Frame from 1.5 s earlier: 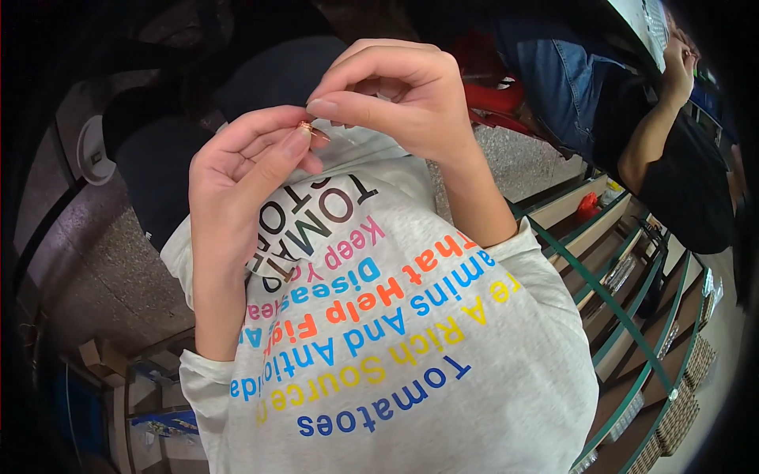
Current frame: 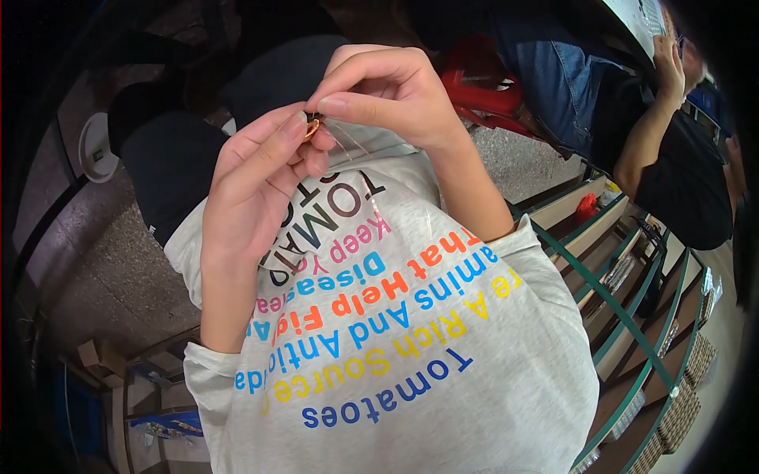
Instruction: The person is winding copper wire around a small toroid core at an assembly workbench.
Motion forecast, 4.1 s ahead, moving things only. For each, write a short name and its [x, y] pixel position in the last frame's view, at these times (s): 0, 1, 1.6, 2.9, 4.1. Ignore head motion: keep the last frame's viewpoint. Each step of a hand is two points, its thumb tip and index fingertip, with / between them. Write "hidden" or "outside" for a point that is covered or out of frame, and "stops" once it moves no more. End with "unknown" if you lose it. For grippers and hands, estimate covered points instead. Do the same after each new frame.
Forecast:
copper-wound toroid coil with black base: [312, 124] [298, 129] [302, 137] [261, 131] [222, 125]
left hand: [290, 125]/[323, 110] [280, 130]/[310, 112] [281, 140]/[311, 119] [237, 140]/[272, 111] [213, 141]/[225, 104]
right hand: [327, 115]/[315, 111] [313, 120]/[303, 113] [317, 131]/[310, 125] [318, 135]/[300, 108] [299, 124]/[285, 103]

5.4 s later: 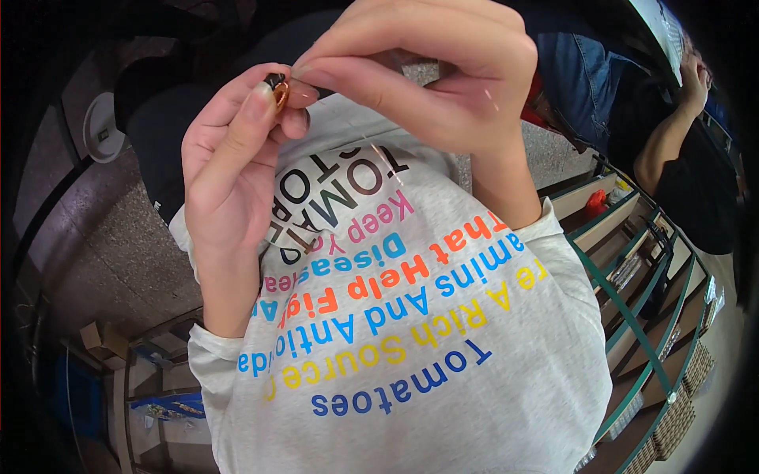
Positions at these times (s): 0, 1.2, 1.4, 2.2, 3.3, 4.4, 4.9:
copper-wound toroid coil with black base: [279, 90] [304, 113] [311, 115] [252, 104] [305, 127] [261, 104] [265, 104]
left hand: [247, 103]/[285, 68] [280, 129]/[309, 87] [283, 131]/[312, 90] [226, 118]/[267, 79] [277, 135]/[312, 100] [243, 123]/[268, 82] [250, 125]/[273, 88]
right hand: [325, 71]/[314, 62] [280, 60]/[287, 71] [277, 74]/[278, 81] [310, 112]/[294, 98] [289, 71]/[288, 68] [303, 119]/[302, 113] [316, 123]/[312, 120]

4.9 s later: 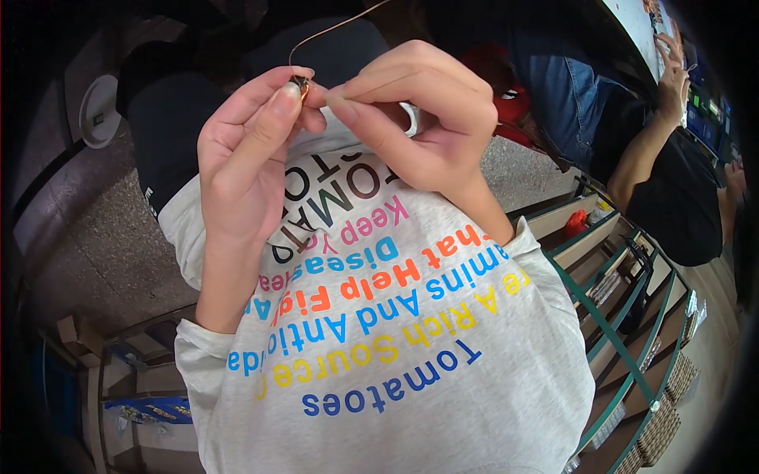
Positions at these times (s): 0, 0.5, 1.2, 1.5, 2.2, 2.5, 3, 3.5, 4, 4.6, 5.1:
copper-wound toroid coil with black base: [301, 87] [333, 104] [352, 113] [354, 113] [341, 101] [328, 103] [328, 114] [325, 113] [313, 112] [358, 131] [363, 130]
left hand: [281, 105]/[307, 74] [313, 121]/[333, 85] [332, 130]/[350, 93] [335, 133]/[349, 98] [323, 119]/[338, 88] [310, 120]/[326, 88] [307, 134]/[333, 93] [304, 133]/[332, 92] [293, 125]/[316, 88] [334, 144]/[361, 116] [335, 134]/[366, 113]
right hand: [348, 112]/[347, 107] [339, 91]/[347, 80] [355, 93]/[345, 86] [361, 96]/[352, 86] [360, 92]/[360, 88] [357, 100]/[356, 99] [383, 99]/[382, 87] [407, 55]/[405, 50] [378, 78]/[374, 50] [387, 75]/[390, 75] [373, 92]/[379, 92]

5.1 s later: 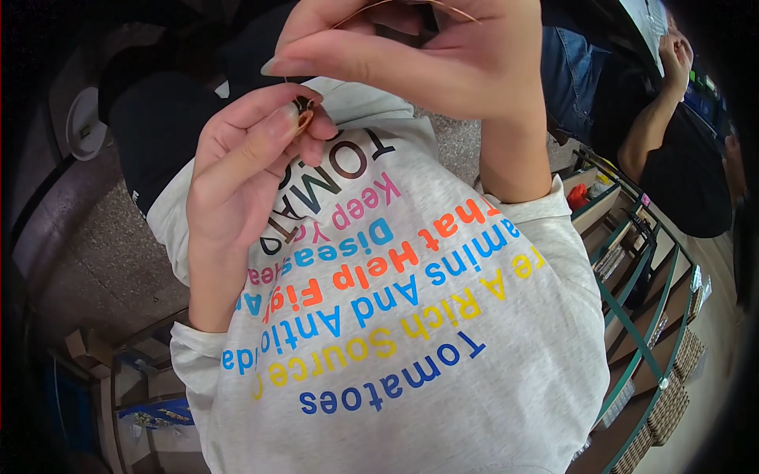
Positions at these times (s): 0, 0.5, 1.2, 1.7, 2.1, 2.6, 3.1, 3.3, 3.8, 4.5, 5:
copper-wound toroid coil with black base: [304, 114] [289, 115] [236, 87] [206, 130] [206, 132] [234, 116] [283, 119] [299, 121] [302, 124] [301, 120] [154, 93]
left hand: [281, 123]/[317, 91] [261, 122]/[303, 90] [217, 115]/[251, 78] [177, 146]/[220, 92] [182, 150]/[225, 94] [202, 135]/[247, 84] [253, 130]/[295, 98] [264, 132]/[306, 101] [258, 125]/[291, 104] [273, 121]/[309, 103] [157, 124]/[152, 79]
right hand: [292, 67]/[298, 66] [300, 51]/[306, 54] [253, 113]/[244, 120] [275, 110]/[274, 107] [293, 96]/[285, 89] [288, 7]/[291, 14] [207, 63]/[225, 64] [209, 82]/[226, 88] [241, 143]/[266, 152] [216, 96]/[228, 102] [182, 104]/outside

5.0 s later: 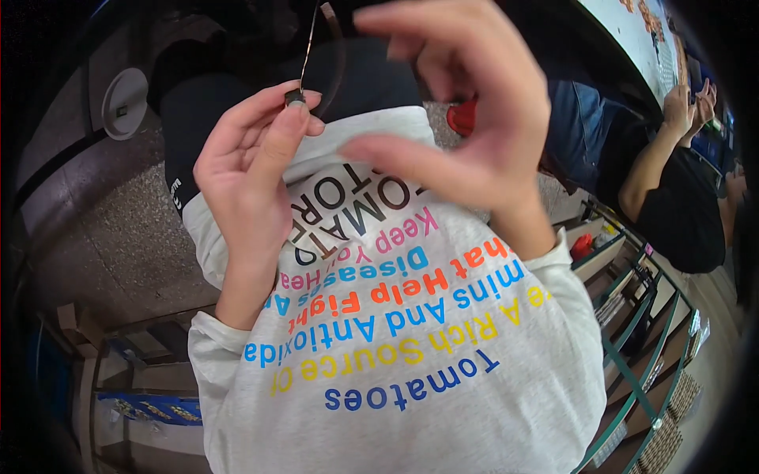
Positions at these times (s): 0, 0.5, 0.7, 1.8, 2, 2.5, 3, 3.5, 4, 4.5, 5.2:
copper-wound toroid coil with black base: [295, 100] [254, 135] [256, 138] [291, 154] [305, 163] [309, 175] [313, 175] [312, 172] [319, 168] [314, 162] [312, 117]
left hand: [295, 124]/[293, 87] [276, 149]/[232, 124] [257, 154]/[228, 127] [276, 166]/[260, 147] [284, 172]/[271, 162] [293, 183]/[288, 179] [296, 185]/[297, 177] [296, 184]/[297, 176] [298, 181]/[304, 172] [295, 173]/[304, 158] [300, 137]/[309, 111]
right hand: [360, 123]/[364, 35] [298, 158]/[284, 121] [300, 153]/[284, 127] [308, 143]/[297, 140] [322, 149]/[309, 152] [339, 161]/[321, 181] [335, 169]/[328, 188] [329, 174]/[343, 191] [342, 168]/[322, 186] [333, 158]/[304, 160] [339, 111]/[298, 111]

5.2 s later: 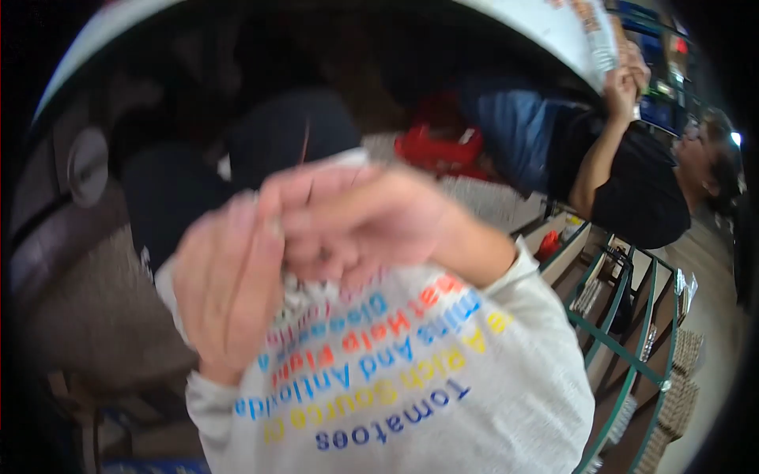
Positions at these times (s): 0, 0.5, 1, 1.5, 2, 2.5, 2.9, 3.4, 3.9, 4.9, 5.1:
copper-wound toroid coil with black base: [274, 225] [254, 205] [245, 237] [212, 235] [191, 237] [163, 230] [221, 239] [270, 273] [204, 215] hidden hidden
left hand: [263, 237]/[271, 220] [250, 216]/[247, 211] [252, 242]/[232, 233] [227, 255]/[189, 226] [203, 259]/[167, 226] [165, 250]/[146, 208] [192, 253]/[225, 212] [261, 274]/[297, 224] [198, 225]/[263, 126] unknown
right hand: [299, 221]/[262, 225] [279, 198]/[254, 196] [280, 240]/[285, 232] [280, 253]/[294, 248] [291, 266]/[298, 273] [290, 339]/[297, 332] [297, 325]/[293, 260] [309, 237]/[311, 207] [227, 224]/[195, 118] unknown

